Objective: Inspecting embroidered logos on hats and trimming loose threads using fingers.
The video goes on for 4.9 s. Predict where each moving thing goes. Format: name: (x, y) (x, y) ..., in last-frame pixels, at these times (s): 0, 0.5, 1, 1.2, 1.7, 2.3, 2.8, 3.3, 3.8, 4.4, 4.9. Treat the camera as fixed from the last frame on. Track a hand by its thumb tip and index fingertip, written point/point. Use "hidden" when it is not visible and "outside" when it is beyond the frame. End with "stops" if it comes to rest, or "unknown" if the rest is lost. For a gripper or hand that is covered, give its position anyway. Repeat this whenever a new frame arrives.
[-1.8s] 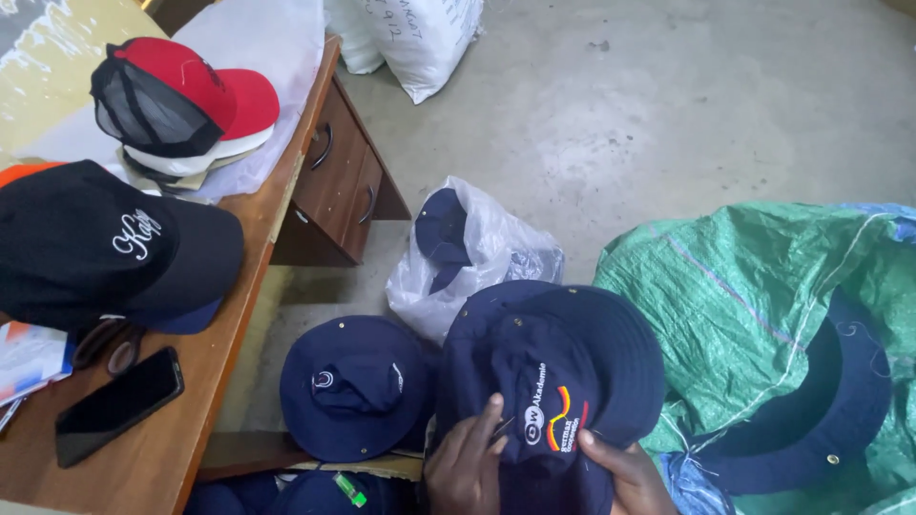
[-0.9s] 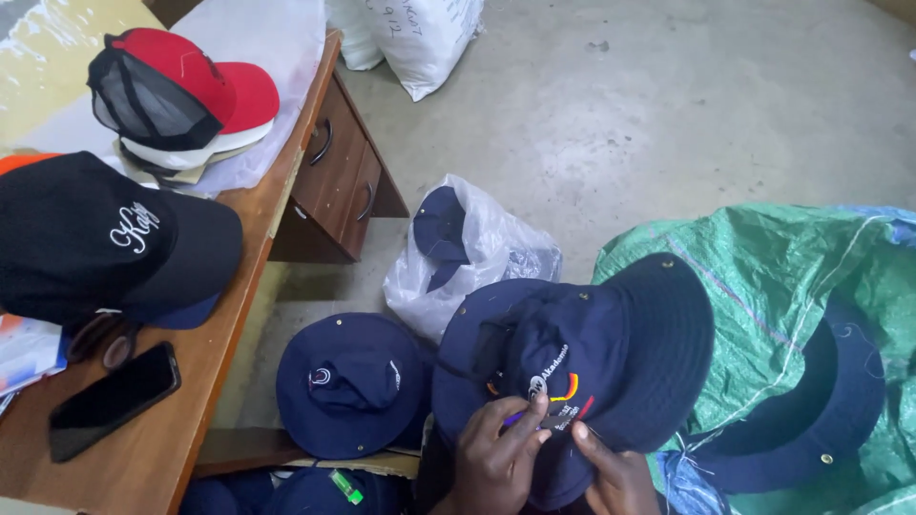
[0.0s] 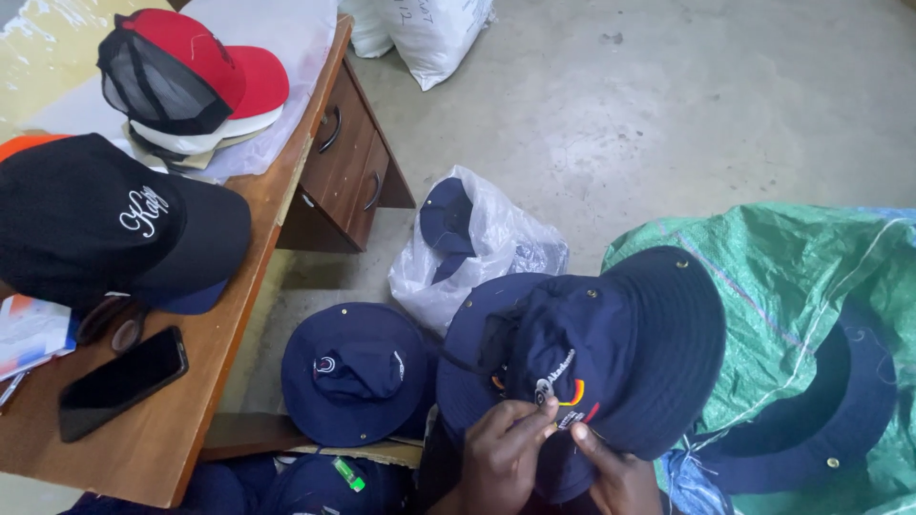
navy bucket hat with embroidered logo: (601, 365) (614, 378) (603, 368) (604, 369) (597, 366) (592, 367) stops
small purple thread snips: (529, 425) (531, 431) (512, 408) (515, 408) (514, 410) (515, 413) (515, 407) stops
left hand: (545, 422)/(550, 401) (542, 432)/(540, 397) (524, 412)/(536, 393) (520, 416)/(537, 396) (525, 421)/(540, 405) (531, 417)/(544, 410) (523, 412)/(545, 405) (526, 413)/(536, 392) (526, 413)/(537, 395) (523, 408)/(531, 393) (526, 406)/(537, 398)
right hand: (574, 431)/(571, 399) (597, 426)/(578, 395) (610, 419)/(587, 390) (614, 413)/(593, 384) (613, 410)/(579, 392) (609, 409)/(580, 390) (611, 407)/(588, 385) (609, 412)/(579, 387) (607, 413)/(577, 391) (596, 421)/(576, 394) (599, 422)/(578, 390)

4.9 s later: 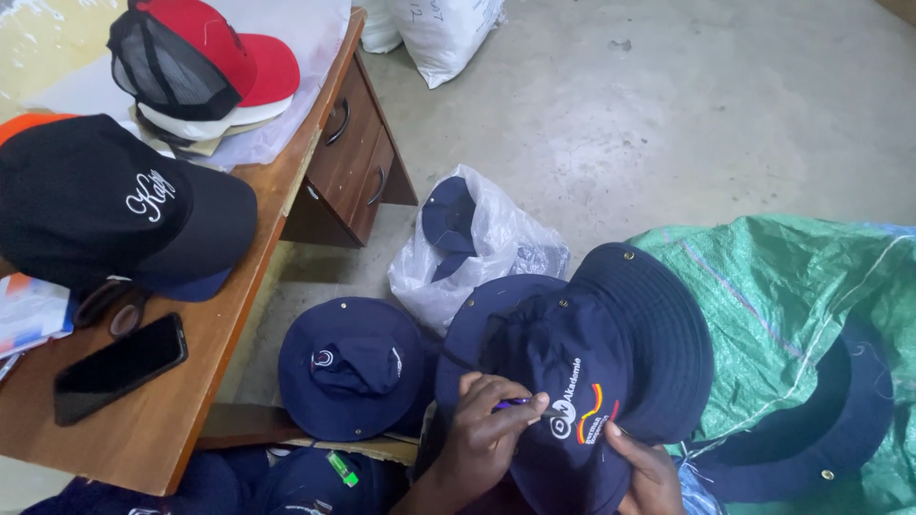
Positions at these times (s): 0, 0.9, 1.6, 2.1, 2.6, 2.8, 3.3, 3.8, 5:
small purple thread snips: (520, 405) (513, 406) (515, 408) (514, 415) (522, 428) (523, 424) (524, 431) (521, 430) (522, 421)
left hand: (533, 406)/(546, 398) (527, 414)/(540, 397) (533, 419)/(543, 402) (531, 426)/(541, 402) stops

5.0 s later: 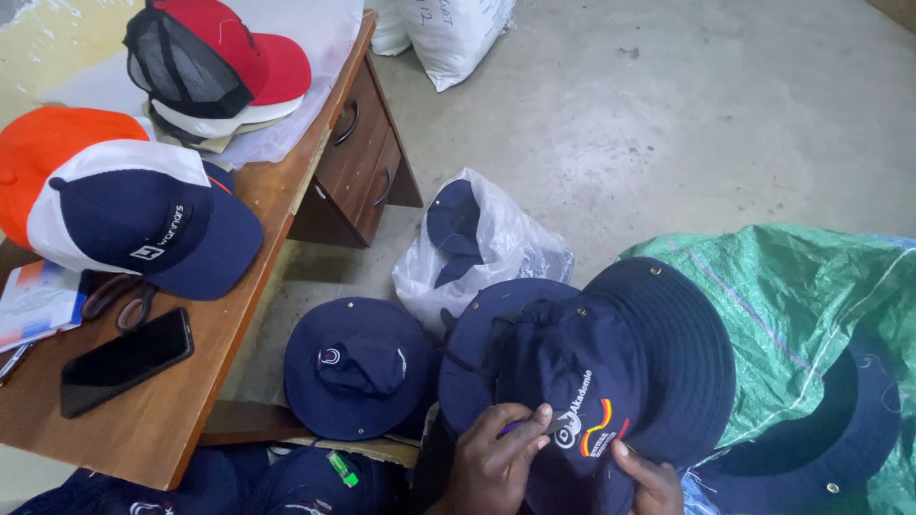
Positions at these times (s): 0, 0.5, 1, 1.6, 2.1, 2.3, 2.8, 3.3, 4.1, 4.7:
right hand: (612, 443)/(595, 414) (605, 448)/(591, 420) (606, 453)/(572, 426) (607, 448)/(587, 421) (611, 446)/(596, 423) (608, 449)/(595, 419) (607, 460)/(603, 417) (615, 451)/(592, 420) (618, 451)/(596, 416) (613, 450)/(585, 421)

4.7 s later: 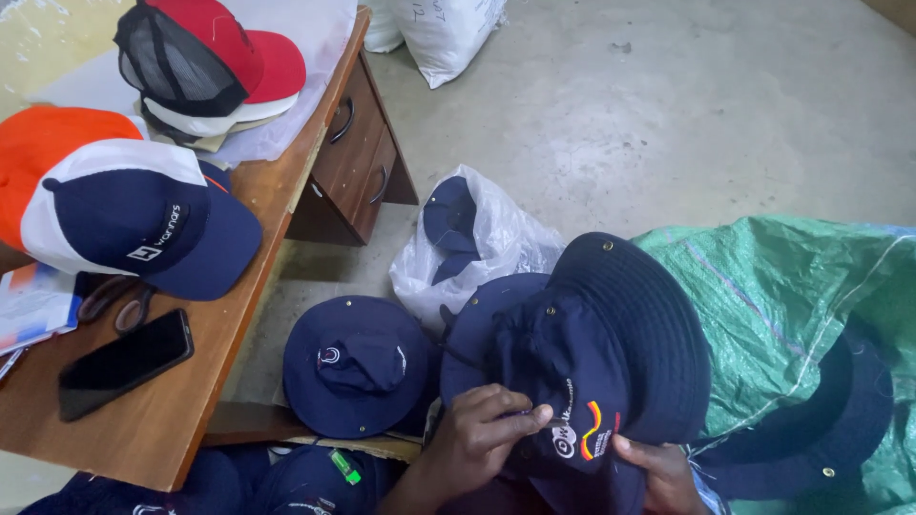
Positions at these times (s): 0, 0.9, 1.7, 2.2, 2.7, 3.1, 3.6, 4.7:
small purple thread snips: (527, 419) (533, 421) (533, 422) (529, 422) (539, 413) (547, 406) (556, 398) (547, 397)
left hand: (532, 418)/(550, 414) (543, 429)/(554, 410) (548, 430)/(554, 406) (556, 436)/(553, 387) (491, 377)/(480, 324) (497, 367)/(487, 339) (565, 410)/(564, 372) (556, 411)/(552, 369)
right hand: (613, 440)/(584, 413) (621, 426)/(600, 405) (615, 416)/(599, 391) (606, 419)/(587, 386) (612, 421)/(598, 391) (602, 416)/(590, 388) (598, 407)/(580, 375) (599, 410)/(590, 363)

